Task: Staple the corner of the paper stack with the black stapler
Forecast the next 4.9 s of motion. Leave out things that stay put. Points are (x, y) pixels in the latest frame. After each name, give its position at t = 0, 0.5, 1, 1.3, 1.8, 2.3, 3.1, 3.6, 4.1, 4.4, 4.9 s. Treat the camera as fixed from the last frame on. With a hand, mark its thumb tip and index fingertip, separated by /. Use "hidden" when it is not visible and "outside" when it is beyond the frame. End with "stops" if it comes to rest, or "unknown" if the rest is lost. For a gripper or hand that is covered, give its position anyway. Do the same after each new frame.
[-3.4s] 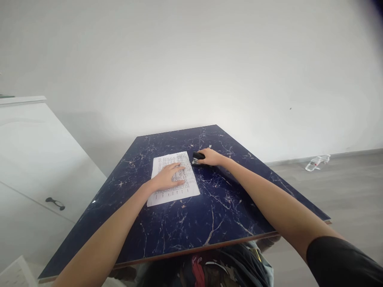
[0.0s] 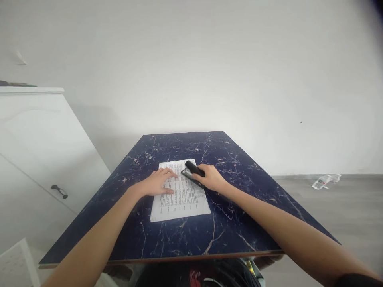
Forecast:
black stapler with orange button: (194, 173) (190, 172) (188, 175) (189, 175) (187, 175) (185, 169) (191, 174) stops
small strip of staples: hidden hidden hidden hidden hidden hidden (177, 171) (183, 179) (223, 156) (219, 156) (219, 155)
left hand: (174, 192)/(178, 178) (179, 191)/(179, 172) (179, 181)/(177, 177) (179, 182)/(178, 176) (179, 182)/(178, 171) (173, 168)/(177, 167) (175, 170)/(177, 173) (184, 182)/(185, 183) (151, 166)/(150, 162) (153, 166)/(154, 159) (152, 166)/(155, 164)
right hand: (193, 175)/(199, 177) (192, 174)/(190, 169) (201, 174)/(188, 169) (202, 175)/(189, 168) (192, 180)/(188, 173) (192, 180)/(182, 180) (194, 179)/(192, 171) (190, 186)/(183, 187) (224, 155)/(223, 156) (220, 159)/(218, 158) (224, 157)/(221, 155)

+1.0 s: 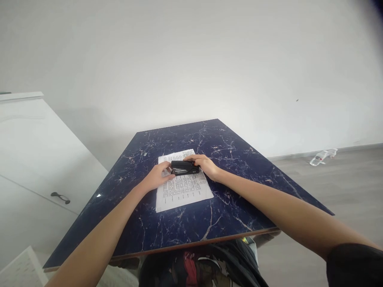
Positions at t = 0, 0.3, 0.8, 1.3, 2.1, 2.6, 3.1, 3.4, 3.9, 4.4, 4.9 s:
small strip of staples: hidden hidden hidden hidden hidden hidden (144, 156) (146, 158) (149, 160) (150, 163) (169, 166)
small strip of staples: hidden hidden hidden hidden (171, 164) (176, 171) (218, 144) (214, 146) (214, 145) (214, 146) hidden
left hand: (175, 174)/(173, 170) (175, 175)/(174, 170) (175, 175)/(173, 164) (167, 162)/(171, 161) (169, 164)/(172, 166) (178, 174)/(180, 175) (146, 162)/(145, 158) (149, 162)/(149, 156) (148, 162)/(150, 160) (149, 159)/(151, 159) (170, 167)/(172, 164)
right hand: (196, 165)/(183, 161) (197, 165)/(184, 160) (187, 171)/(183, 165) (186, 172)/(176, 173) (189, 170)/(187, 163) (184, 178)/(177, 180) (219, 143)/(218, 144) (215, 148)/(214, 147) (220, 146)/(216, 144) (220, 147)/(214, 145) (221, 149)/(213, 147)

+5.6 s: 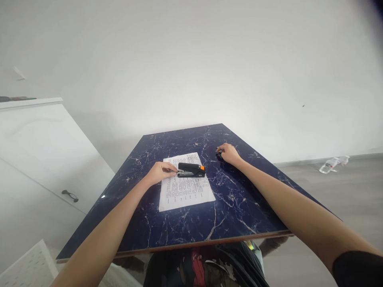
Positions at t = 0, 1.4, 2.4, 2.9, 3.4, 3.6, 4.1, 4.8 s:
black stapler with orange button: (191, 170) (191, 170) (189, 170) (192, 164) (217, 161) (220, 165) (215, 173) (214, 175)
left hand: (176, 175)/(178, 172) (176, 174)/(177, 171) (179, 174)/(178, 166) (182, 169)/(182, 161) (193, 184)/(200, 175) (191, 183)/(197, 173) (194, 187)/(204, 180) (192, 190)/(204, 185)
right hand: (224, 153)/(216, 152) (224, 154)/(216, 153) (190, 174)/(195, 172) (192, 167)/(195, 166) (217, 163)/(211, 160) (219, 167)/(214, 167) (214, 178)/(211, 178) (201, 162)/(206, 172)

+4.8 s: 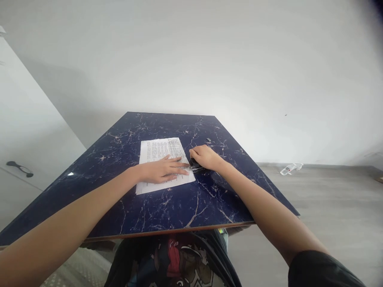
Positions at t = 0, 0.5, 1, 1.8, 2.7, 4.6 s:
printed paper stack: (163, 163) (163, 163) (163, 163) (183, 171) (178, 175) (178, 175)
black stapler with orange button: (200, 165) (198, 169) (209, 160) (201, 170) (212, 173) (196, 174)
left hand: (177, 178)/(190, 174) (177, 177)/(189, 175) (176, 178)/(188, 176) (160, 145)/(151, 154) (134, 134)/(134, 143) (160, 170)/(163, 161)
right hand: (191, 150)/(194, 161) (188, 160)/(193, 163) (208, 163)/(209, 162) (198, 173)/(204, 174) (183, 145)/(187, 138) (193, 177)/(195, 172)

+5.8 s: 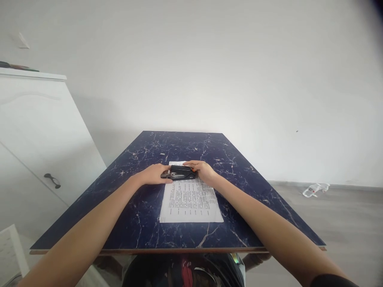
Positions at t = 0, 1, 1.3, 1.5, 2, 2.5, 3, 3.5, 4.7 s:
small strip of staples: hidden hidden (165, 154) (173, 161) (198, 156) (223, 159) (219, 160) stops
small strip of staples: (163, 154) (163, 154) (163, 154) (163, 154) (163, 154) (163, 154) (163, 156) (164, 159) (174, 171)
left hand: (172, 182)/(173, 175) (169, 163)/(170, 164) (165, 153)/(167, 153) (173, 163)/(177, 152) (166, 157)/(165, 160) (163, 162)/(164, 156) (161, 161)/(166, 159) (163, 160)/(165, 160) (173, 172)/(176, 174)
right hand: (192, 169)/(183, 166) (188, 170)/(180, 166) (188, 177)/(190, 171) (185, 172)/(183, 160) (201, 157)/(200, 158) (224, 156)/(223, 156) (233, 149)/(230, 149) (236, 155)/(235, 156) (231, 160)/(227, 160)

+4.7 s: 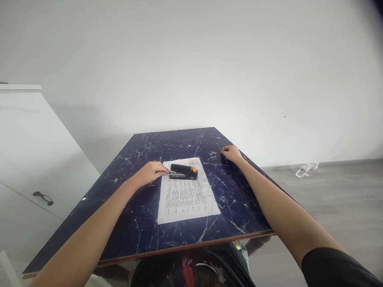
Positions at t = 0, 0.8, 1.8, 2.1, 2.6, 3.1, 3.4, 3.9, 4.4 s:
printed paper stack: (186, 189) (186, 189) (191, 190) (173, 180) (167, 170) (164, 169) stops
black stapler with orange button: (183, 171) (182, 172) (194, 161) (210, 156) (203, 171) (201, 175) stops
left hand: (167, 173)/(171, 174) (170, 174)/(174, 168) (170, 172)/(167, 168) (160, 161)/(160, 160) (149, 153)/(149, 150) (146, 153)/(145, 150) stops
right hand: (224, 153)/(221, 153) (178, 179)/(181, 175) (191, 164)/(192, 161) (208, 158)/(208, 154) (202, 176)/(201, 173) (190, 169)/(195, 175) (190, 162)/(198, 171) (190, 164)/(196, 173) (188, 164)/(196, 174)

